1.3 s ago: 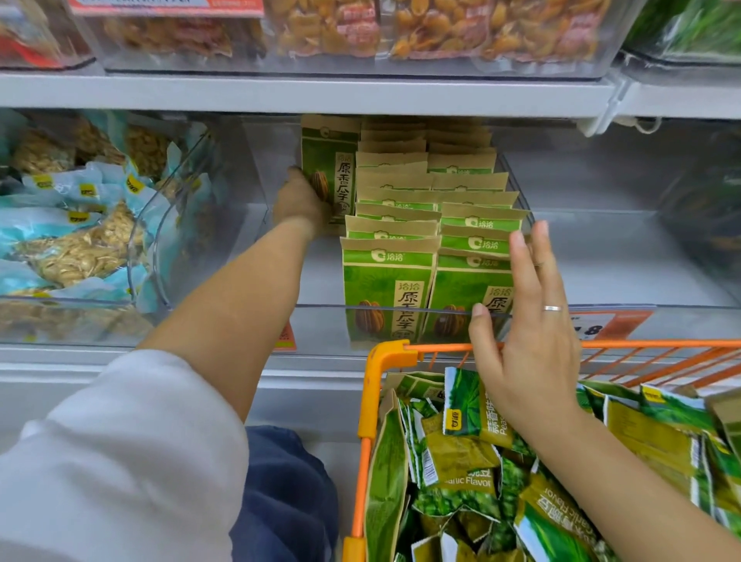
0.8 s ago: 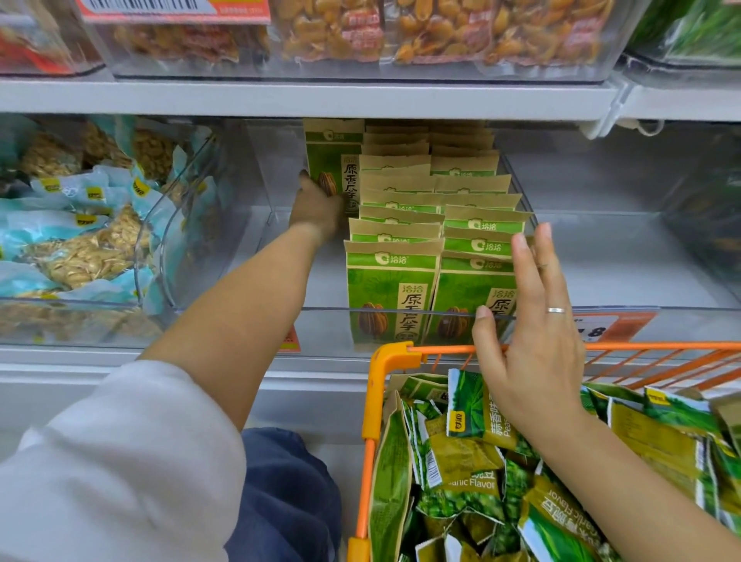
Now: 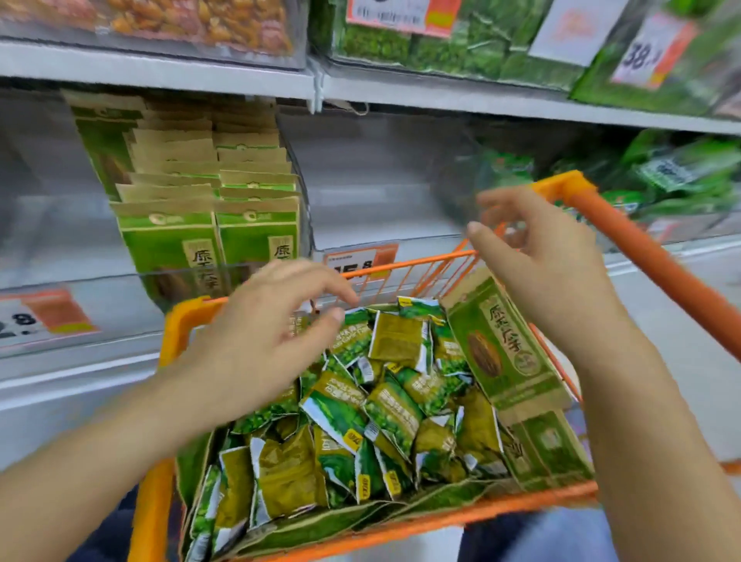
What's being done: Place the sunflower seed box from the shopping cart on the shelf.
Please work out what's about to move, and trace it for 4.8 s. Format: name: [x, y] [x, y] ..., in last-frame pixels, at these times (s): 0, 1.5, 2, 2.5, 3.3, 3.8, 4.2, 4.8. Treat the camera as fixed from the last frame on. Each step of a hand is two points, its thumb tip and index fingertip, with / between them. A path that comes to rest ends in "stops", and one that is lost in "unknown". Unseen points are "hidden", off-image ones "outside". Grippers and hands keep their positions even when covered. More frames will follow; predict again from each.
green sunflower seed pack: [500, 344] outside [114, 162] [122, 158] [100, 151] stops
green sunflower seed pack: hidden hidden hidden hidden [496, 341] [495, 364] [494, 354] [301, 272]
left hand: [344, 306]/[365, 297] outside [103, 159]/[76, 146] [109, 174]/[60, 142] [355, 309]/[378, 310] [343, 321]/[368, 327] [345, 319]/[365, 325] [276, 259]/[305, 252]
right hand: [468, 222]/[475, 193] [249, 205]/[289, 161] [259, 232]/[298, 171] [262, 234]/[297, 175] [499, 344]/[515, 326] [490, 369]/[509, 354] [507, 322]/[513, 331] [337, 267]/[340, 230]

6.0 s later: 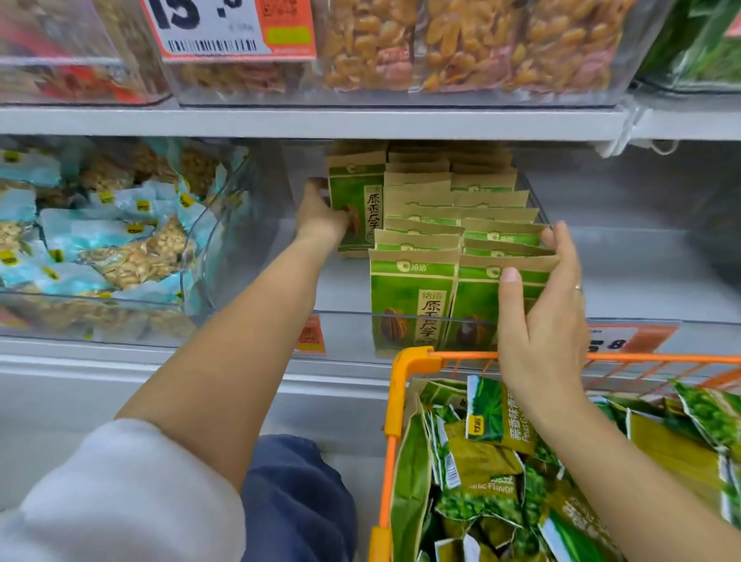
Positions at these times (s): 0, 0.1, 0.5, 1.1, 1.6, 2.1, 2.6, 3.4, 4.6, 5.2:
green sunflower seed pack: [357, 203] [358, 202] [355, 186] stops
green sunflower seed pack: outside outside outside outside outside [708, 422] [348, 273] [355, 222] [353, 217] [340, 261]
left hand: [344, 209]/[330, 187] [348, 213]/[336, 181] [324, 206]/[303, 153] [596, 420]/[621, 422] [580, 429]/[615, 419] [621, 360]/[634, 354] [365, 231]/[362, 249] [351, 225]/[333, 217] [334, 219]/[329, 201] [326, 230]/[346, 209]
right hand: [513, 270]/[560, 219] [514, 270]/[561, 219] [554, 264]/[588, 221] outside outside outside [558, 242]/[643, 171] [501, 302]/[543, 256] [503, 307]/[546, 257] [561, 290]/[579, 246]

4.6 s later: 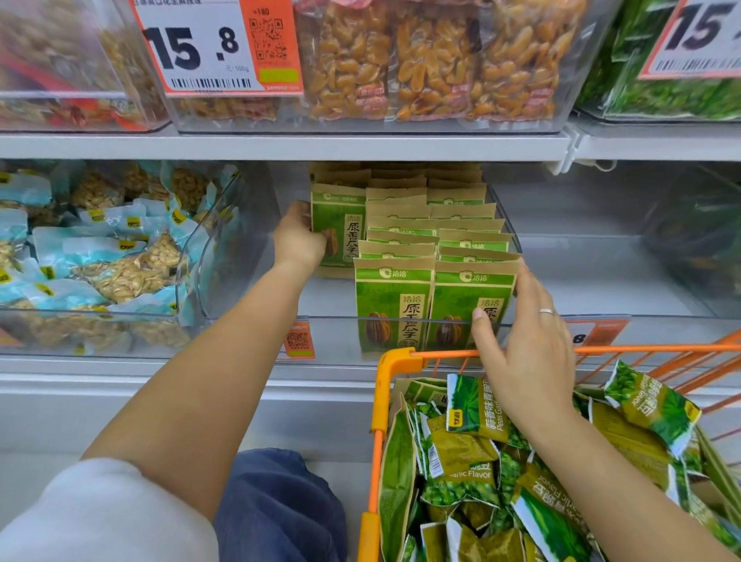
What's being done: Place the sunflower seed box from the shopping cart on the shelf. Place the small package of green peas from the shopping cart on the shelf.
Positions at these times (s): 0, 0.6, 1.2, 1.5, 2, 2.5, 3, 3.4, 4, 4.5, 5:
green sunflower seed pack: [338, 229] [316, 241] stops
small green pea packet: [550, 516] [550, 516] [536, 526] [567, 461] [623, 379] [631, 253] [512, 231] [491, 225] [503, 220] stops
small green pea packet: hidden hidden [654, 403] [654, 403] [654, 403] [654, 403] [654, 403] [654, 403] [654, 403] [642, 405] [696, 376]
left hand: [321, 232]/[315, 215] [314, 242]/[332, 223] [464, 393]/[495, 401] [528, 409]/[527, 389] [646, 375]/[628, 360] [551, 293]/[546, 260] [511, 258]/[504, 237] [509, 259]/[502, 238] [522, 267]/[513, 228] [584, 345]/[601, 311] [712, 379]/[705, 360]
right hand: [477, 308]/[512, 262] [523, 291]/[538, 252] outside/[502, 447] [535, 447]/[561, 434] [646, 298]/[670, 369] [613, 260]/[614, 248] [515, 227]/[510, 218] [492, 223]/[510, 223] [605, 282]/[626, 296] [644, 409]/[636, 378] [697, 360]/[696, 347]

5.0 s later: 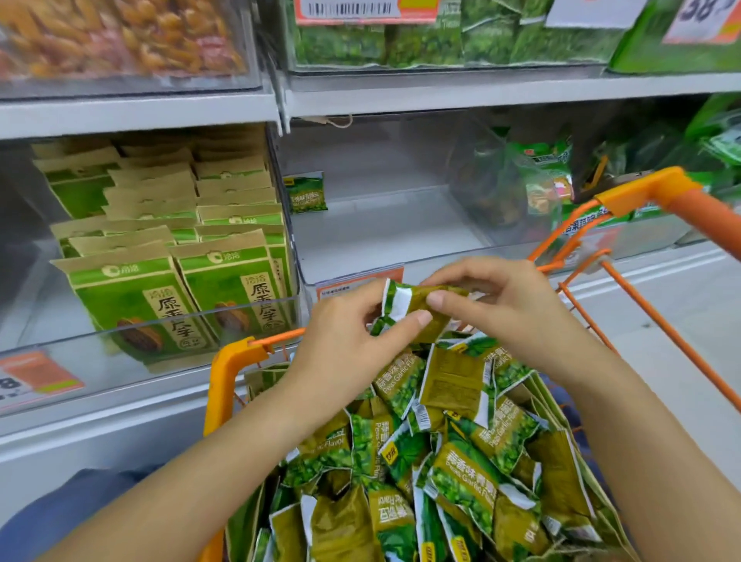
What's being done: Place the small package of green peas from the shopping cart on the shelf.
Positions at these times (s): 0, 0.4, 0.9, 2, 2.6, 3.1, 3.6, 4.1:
small green pea packet: [423, 311] [412, 241] [331, 194] [307, 209] [307, 209] [307, 209] hidden hidden
small green pea packet: [397, 380] [397, 380] [397, 380] [398, 354] [424, 313] [366, 202] [328, 210] [316, 197]
left hand: [429, 311]/[430, 294] [409, 278]/[419, 236] [283, 200]/[276, 202] [383, 340]/[393, 319] [390, 299]/[388, 317] [282, 225]/[276, 200] [272, 237]/[267, 210] [271, 237]/[270, 215]
right hand: [425, 296]/[420, 286] [413, 228]/[393, 238] [327, 194]/[340, 195] [394, 322]/[410, 319] [421, 298]/[411, 303] [352, 208]/[354, 190] [312, 215]/[324, 207] [308, 209]/[318, 190]

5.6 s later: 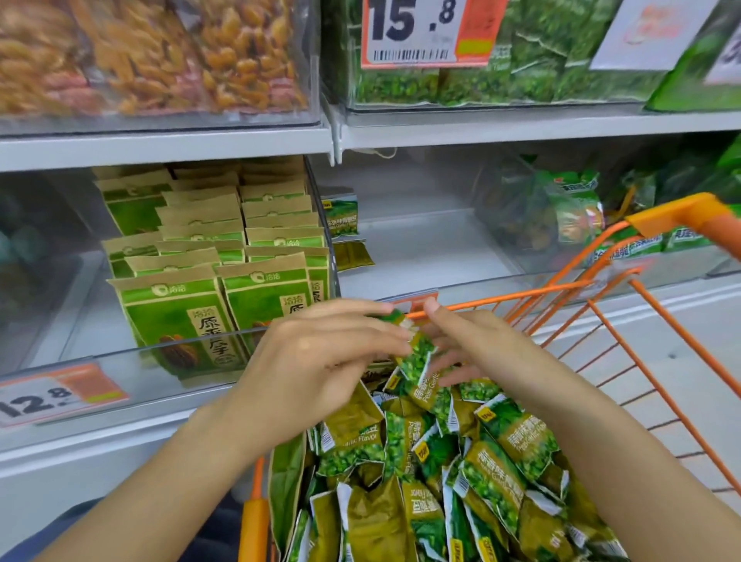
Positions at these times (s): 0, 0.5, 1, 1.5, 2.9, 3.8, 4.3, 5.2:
small green pea packet: [411, 353] [402, 313] [363, 266] [360, 257] [346, 216] [344, 238] stops
small green pea packet: [425, 380] [425, 380] [425, 380] [425, 380] [425, 380] [425, 380] [420, 380] [409, 312]
left hand: [376, 348]/[407, 345] [375, 294]/[382, 277] [305, 265]/[305, 247] [305, 258]/[303, 243] [306, 254]/[304, 246] [311, 260]/[308, 235] [401, 351]/[406, 337] [394, 296]/[398, 295]
right hand: [417, 302]/[404, 330] [396, 326]/[383, 297] [358, 285]/[353, 265] [353, 277]/[352, 268] [337, 234]/[358, 217] [360, 227]/[373, 208] [412, 394]/[426, 350] [416, 334]/[403, 312]

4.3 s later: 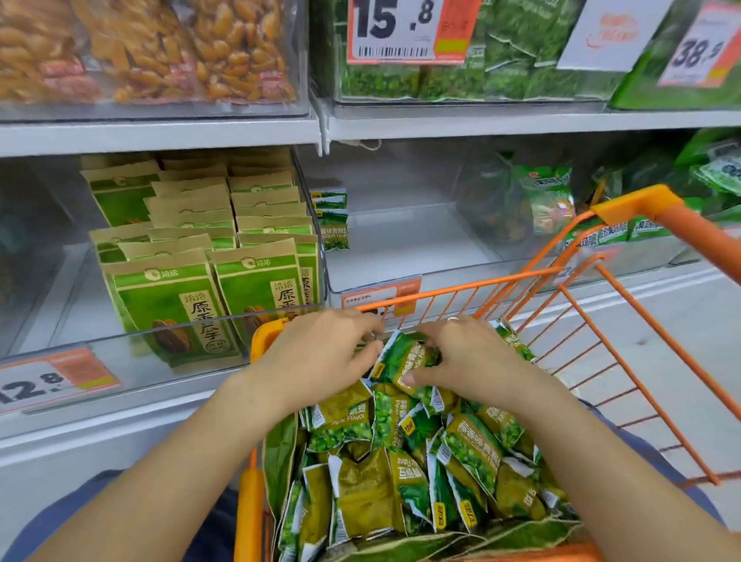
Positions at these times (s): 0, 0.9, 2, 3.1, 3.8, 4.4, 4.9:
small green pea packet: [405, 362] [393, 292] [335, 223] [331, 226] [331, 226] [331, 226] hidden
small green pea packet: [340, 406] [340, 406] [340, 406] [340, 406] [372, 317] [381, 276] [345, 245]
left hand: [387, 332]/[391, 320] [380, 278]/[383, 277] [311, 242]/[305, 225] [363, 325]/[383, 318] [363, 300]/[365, 283] [328, 250]/[337, 235] [298, 253]/[292, 225]
right hand: [398, 374]/[410, 334] [400, 313]/[388, 294] [328, 240]/[353, 214] [393, 291]/[390, 293] [381, 318]/[354, 315] [373, 288]/[386, 283] [335, 256]/[350, 245]

